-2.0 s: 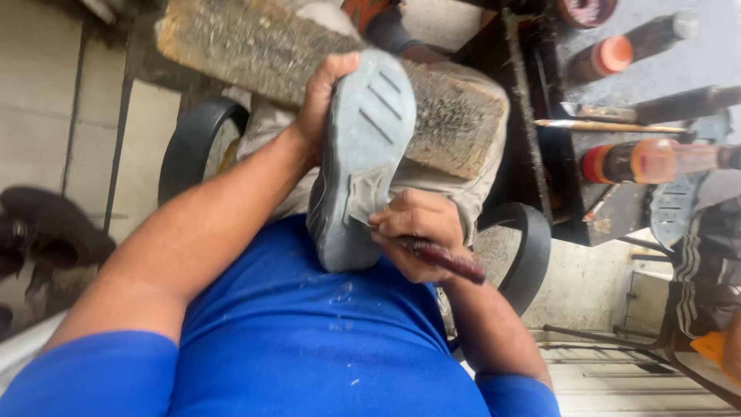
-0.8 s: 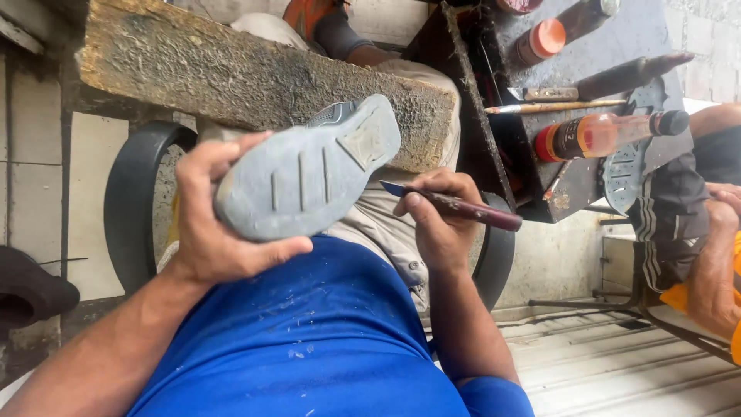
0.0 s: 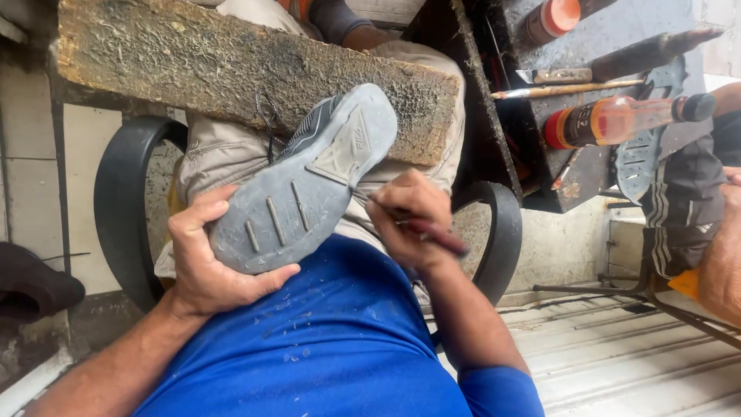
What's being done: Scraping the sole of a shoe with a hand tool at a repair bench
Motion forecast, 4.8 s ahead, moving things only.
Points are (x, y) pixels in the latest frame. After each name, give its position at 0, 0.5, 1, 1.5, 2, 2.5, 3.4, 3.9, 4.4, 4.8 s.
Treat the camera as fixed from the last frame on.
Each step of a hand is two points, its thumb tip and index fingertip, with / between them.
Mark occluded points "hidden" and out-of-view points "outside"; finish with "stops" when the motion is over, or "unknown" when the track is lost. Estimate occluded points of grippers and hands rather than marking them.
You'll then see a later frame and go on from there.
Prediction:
grey sneaker: (307, 180) (208, 143) (281, 189) (283, 200) (291, 194) (271, 194) (297, 202) (318, 199) (291, 157) (337, 130)
knife with maroon handle: (419, 228) (506, 261) (417, 210) (382, 265) (402, 220) (384, 299) (381, 349) (411, 271) (433, 193) (429, 211)
left hand: (295, 273)/(216, 208) (78, 187)/(54, 52) (246, 126)/(285, 104) (262, 143)/(283, 131) (255, 124)/(308, 115) (223, 135)/(271, 112) (286, 107)/(292, 130) (326, 100)/(310, 103) (230, 69)/(265, 40) (259, 28)/outside
right hand: (368, 199)/(381, 204) (439, 250)/(455, 241) (344, 197)/(363, 190) (341, 267)/(348, 268) (337, 230)/(355, 222) (328, 294)/(342, 298) (321, 359)/(319, 356) (349, 288)/(366, 274) (400, 210)/(393, 190) (395, 261)/(372, 215)

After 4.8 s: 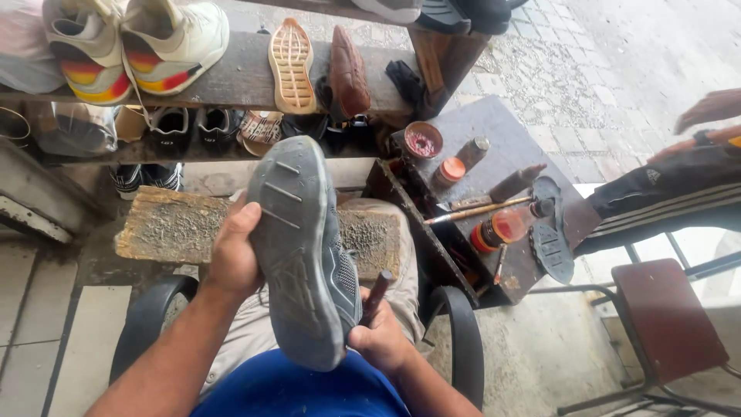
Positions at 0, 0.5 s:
grey sneaker: (303, 253) (420, 193)
knife with maroon handle: (374, 299) (495, 313)
left hand: (256, 205)/(276, 188) (347, 313)/(350, 255)
right hand: (352, 337)/(337, 312) (443, 324)/(447, 293)

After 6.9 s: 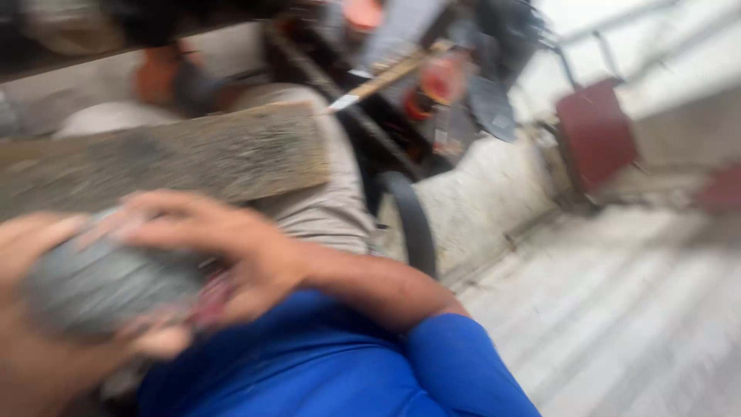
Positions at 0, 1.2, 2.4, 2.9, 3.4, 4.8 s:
grey sneaker: (113, 278) (164, 352) hidden (111, 237) (117, 255) (193, 305)
knife with maroon handle: (212, 299) (259, 204) (632, 52) hidden hidden (359, 331)
dark slotted rubber outsole: hidden (288, 244) (548, 94) (506, 63) (488, 91) (488, 91)
left hand: (196, 335)/(100, 222) (185, 369)/(218, 323) unknown
right hand: (189, 324)/(134, 237) (274, 254)/(256, 252) (560, 78)/(565, 52) (503, 14)/(526, 18) (561, 81)/(548, 91) (302, 325)/(306, 323)

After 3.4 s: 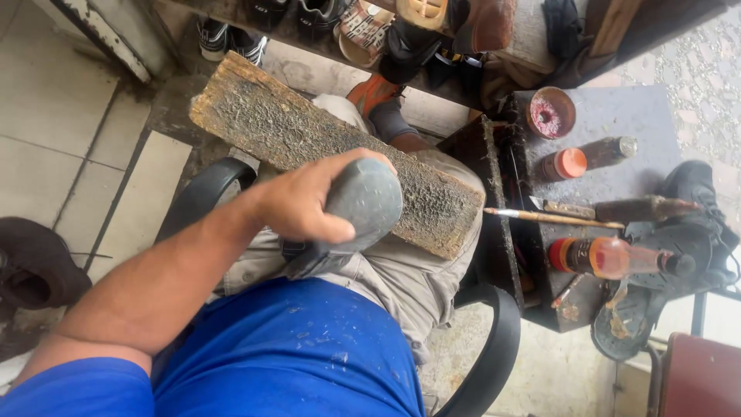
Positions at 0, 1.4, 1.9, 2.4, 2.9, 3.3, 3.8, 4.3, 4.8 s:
grey sneaker: (347, 214) (338, 278) (337, 277) (333, 276) (333, 276) (334, 278) (334, 280) (353, 271) (353, 267)
knife with maroon handle: hidden (469, 413) (466, 416) outside (454, 407) (461, 399) (456, 404) (453, 375) (464, 361)
left hand: (344, 237)/(391, 173) (362, 352)/(401, 302) (368, 336)/(398, 307) (375, 348)/(397, 305) (356, 348)/(394, 304) (355, 346)/(392, 303) (374, 345)/(393, 304) (378, 303)/(399, 259) (376, 303)/(401, 255)
right hand: outside/(723, 337) (421, 365)/(426, 367) (415, 367)/(423, 367) (402, 381)/(412, 382) (405, 379)/(411, 376) (413, 368)/(419, 363) (408, 370)/(417, 370) (385, 340)/(397, 343) (390, 325)/(405, 328)

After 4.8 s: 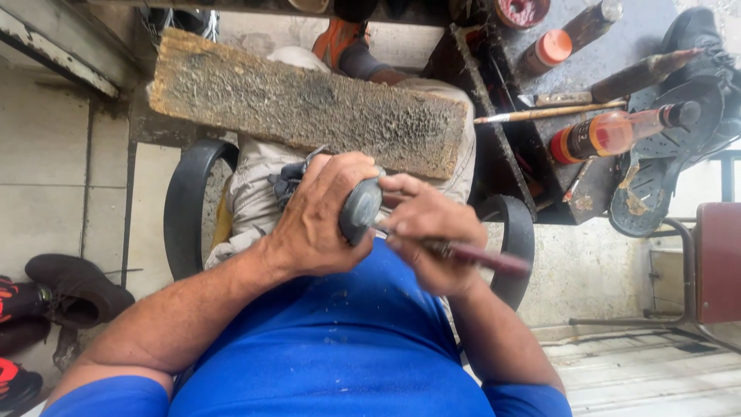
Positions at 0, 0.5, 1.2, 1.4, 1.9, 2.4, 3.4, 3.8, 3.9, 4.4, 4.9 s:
grey sneaker: (336, 199) (335, 206) (345, 200) (342, 197) (337, 171) (339, 166) (367, 174) stops
knife with maroon handle: (457, 251) (480, 236) (491, 252) (487, 243) (470, 160) (433, 154) (474, 152) (477, 146) (479, 144) (470, 169) (471, 138)
left hand: (369, 229)/(377, 174) (373, 241)/(397, 189) (383, 242)/(416, 193) (384, 237)/(418, 184) (383, 185)/(399, 127) (366, 76)/(387, 130) (412, 88)/(403, 137) (415, 91)/(405, 139) (415, 91)/(405, 138) (412, 91)/(403, 138) (409, 89)/(403, 138)
right hand: (379, 239)/(393, 237) (415, 223)/(427, 216) (425, 230)/(435, 227) (425, 222)/(436, 219) (402, 139)/(418, 133) (369, 133)/(380, 132) (425, 136)/(432, 135) (426, 138)/(436, 135) (426, 134)/(436, 131) (407, 155)/(415, 152) (426, 123)/(430, 120)

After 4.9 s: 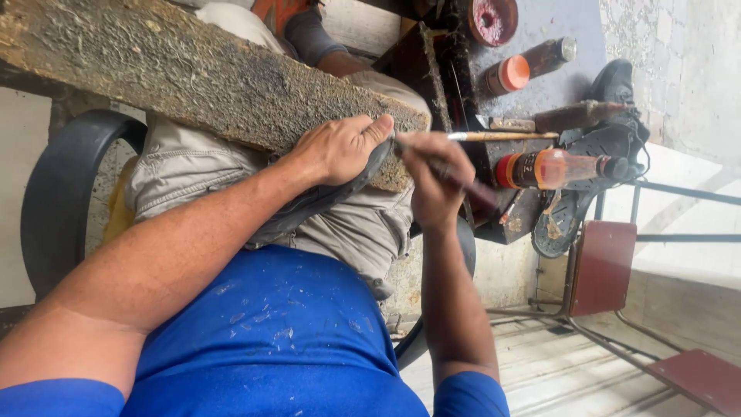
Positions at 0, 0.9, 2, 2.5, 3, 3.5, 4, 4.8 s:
grey sneaker: (324, 191) (314, 166) (296, 198) stops
knife with maroon handle: (449, 174) (439, 198) (432, 141) (434, 157) (419, 177) (413, 192) (424, 164) (405, 218)
left hand: (388, 104)/(370, 152) (349, 206)/(353, 103) (362, 210)/(352, 94) (364, 209)/(357, 95) (359, 121)/(347, 92) (346, 121)/(349, 91) (348, 125)/(354, 99) (348, 128)/(350, 98)
right hand: (402, 147)/(409, 146) (411, 185)/(414, 181) (370, 145)/(391, 133) (369, 156)/(385, 150) (359, 168)/(375, 163) (350, 175)/(365, 171) (364, 155)/(381, 150) (351, 200)/(366, 201)

